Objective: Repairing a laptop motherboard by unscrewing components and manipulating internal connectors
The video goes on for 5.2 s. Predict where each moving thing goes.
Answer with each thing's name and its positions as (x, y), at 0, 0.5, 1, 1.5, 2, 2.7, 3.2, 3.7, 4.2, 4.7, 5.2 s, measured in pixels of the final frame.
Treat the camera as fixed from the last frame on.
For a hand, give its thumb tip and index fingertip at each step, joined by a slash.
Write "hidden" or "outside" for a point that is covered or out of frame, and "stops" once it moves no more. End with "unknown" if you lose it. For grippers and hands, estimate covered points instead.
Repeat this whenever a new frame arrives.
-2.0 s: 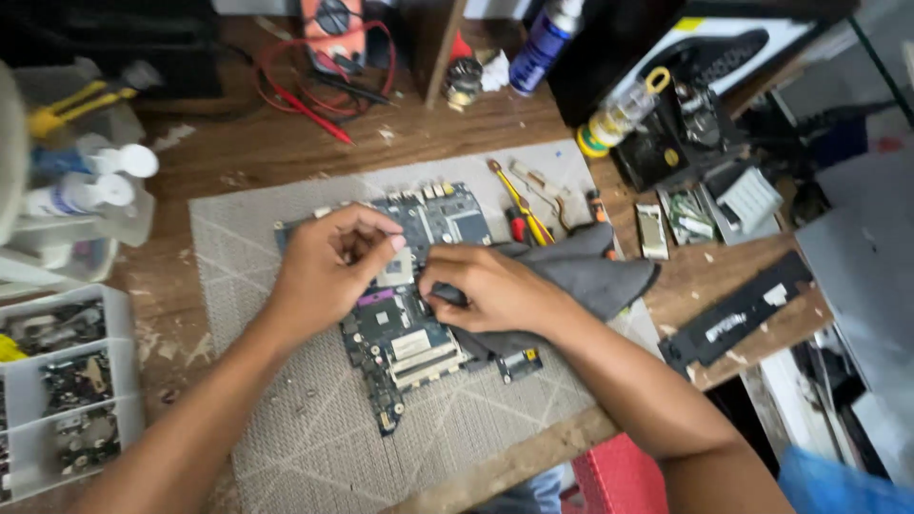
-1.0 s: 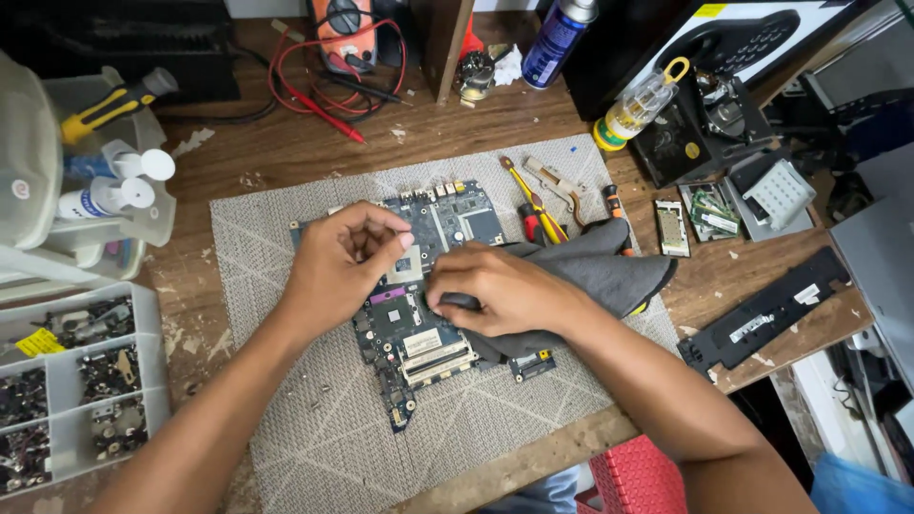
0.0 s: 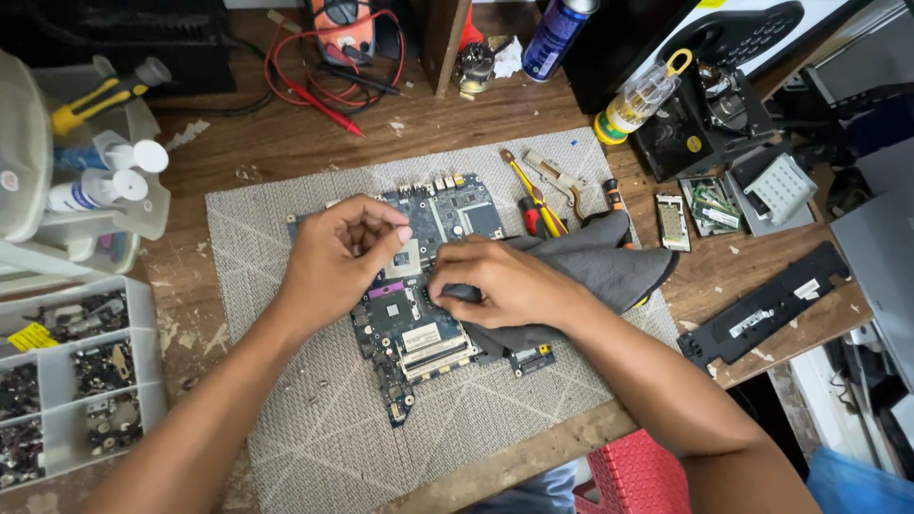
right hand: (440, 302)/(439, 303) (441, 302)/(439, 300) (437, 308)/(437, 305) (440, 299)/(437, 295) (436, 301)/(435, 298) (442, 307)/(442, 303) (454, 282)/(454, 276) (442, 299)/(435, 298) (446, 308)/(436, 290) (441, 301)/(445, 286) (441, 299)/(450, 283)

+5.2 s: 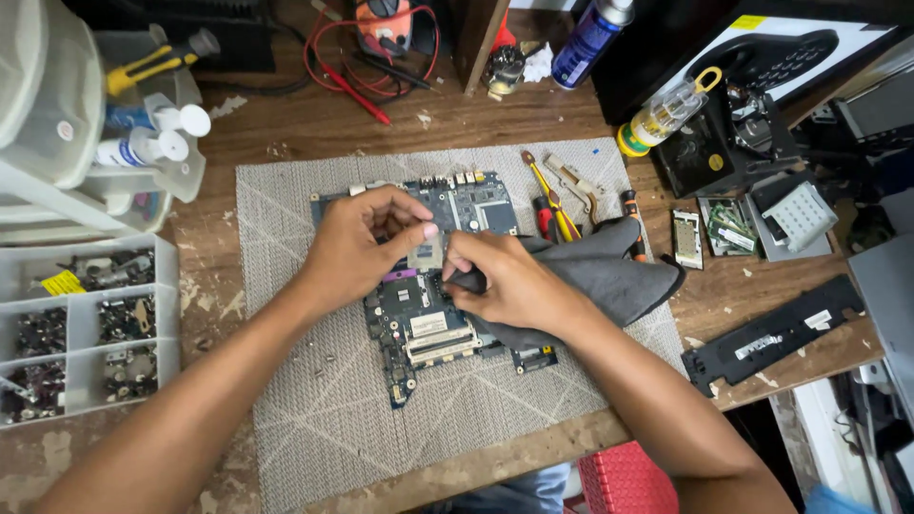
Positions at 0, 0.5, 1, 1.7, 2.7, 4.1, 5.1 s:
gray and yellow cloth: (594, 278) (596, 276) (608, 277) stops
square CPU chip: (426, 251) (426, 252) (433, 262) (450, 264) (448, 286) stops
left hand: (430, 230)/(428, 214) (427, 230)/(425, 216) (442, 242)/(440, 231) (446, 271)/(459, 228) (438, 282)/(452, 254) (429, 285)/(441, 281) (432, 297)/(437, 289)
right hand: (452, 290)/(463, 274) (457, 293)/(464, 279) (454, 270)/(445, 251) (459, 269)/(449, 249) (462, 282)/(459, 274) (459, 282)/(458, 274) (458, 296)/(451, 276)

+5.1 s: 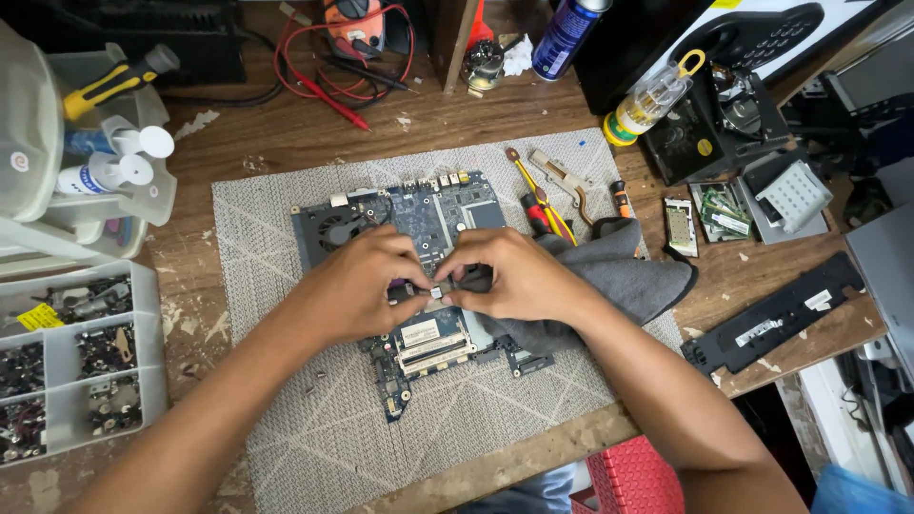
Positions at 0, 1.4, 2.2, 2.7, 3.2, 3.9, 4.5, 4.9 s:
gray and yellow cloth: (598, 280) (608, 279) (602, 282) (581, 276) (585, 277) (580, 277) (586, 281) (588, 281)
square CPU chip: (436, 294) (435, 291) (434, 293) (423, 295) (421, 292) (418, 292) stops
left hand: (421, 303)/(427, 295) (431, 305)/(431, 286) (428, 304)/(426, 295) (433, 314)/(425, 291) (429, 320)/(418, 295) (433, 316)/(416, 290) stops
right hand: (447, 301)/(439, 281) (453, 303)/(449, 278) (464, 291)/(462, 284) (443, 298)/(438, 289) (450, 302)/(431, 284) (450, 305)/(441, 294) (446, 305)/(446, 297) (443, 299)/(439, 292)

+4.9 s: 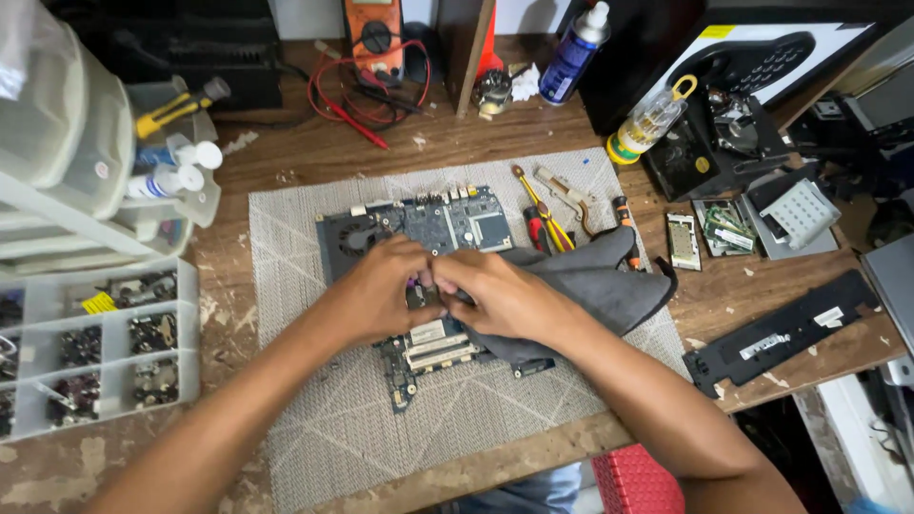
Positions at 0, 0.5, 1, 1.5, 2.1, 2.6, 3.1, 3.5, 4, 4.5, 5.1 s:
gray and yellow cloth: (586, 287) (588, 288) (585, 288) (561, 307) (543, 271) (532, 223) (475, 31) outside hidden hidden hidden
square CPU chip: (423, 296) (426, 296) (427, 297) (445, 302) stops
left hand: (440, 315)/(433, 284) (436, 318)/(431, 292) (443, 314)/(428, 288) (439, 313)/(447, 280) (526, 337)/(499, 241) (526, 205)/(550, 190) (449, 158)/(440, 38) (383, 249)/(406, 210) (394, 290)/(409, 279) (404, 287)/(409, 278) (411, 300)/(417, 295)
right hand: (451, 302)/(446, 294) (455, 304)/(451, 298) (449, 298)/(451, 290) (478, 264)/(504, 262) (583, 217)/(623, 228) (618, 236)/(623, 205) (526, 67)/(556, 15) outside (534, 255)/(552, 249) (535, 253)/(544, 242) (538, 211)/(523, 187)

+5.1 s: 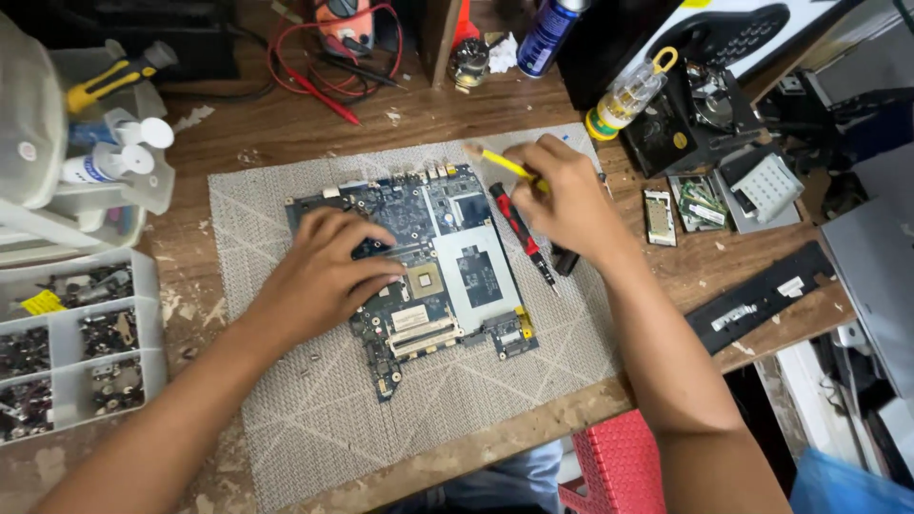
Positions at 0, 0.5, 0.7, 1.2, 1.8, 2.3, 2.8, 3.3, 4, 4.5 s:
yellow-handled brush: (520, 171) (542, 205) (528, 203) stops
orange and black screwdriver: hidden hidden hidden hidden (624, 221) (628, 179) (659, 156) (570, 210) (475, 233) (468, 248)
left hand: (390, 279)/(396, 274) (391, 281)/(398, 275) (389, 278)/(396, 271) (513, 277)/(525, 265) (561, 303)/(556, 253) (558, 295)/(567, 249) (600, 292)/(597, 245) (437, 266)/(446, 245) (411, 306)/(412, 287) (411, 310)/(411, 300)
right hand: (516, 186)/(501, 161) (537, 208)/(532, 174) (541, 208)/(541, 192) (561, 220)/(577, 204) (589, 213)/(602, 206) (584, 182)/(589, 172) (599, 161)/(614, 146) (505, 208)/(503, 174) (477, 258)/(449, 267) (474, 274)/(443, 280)

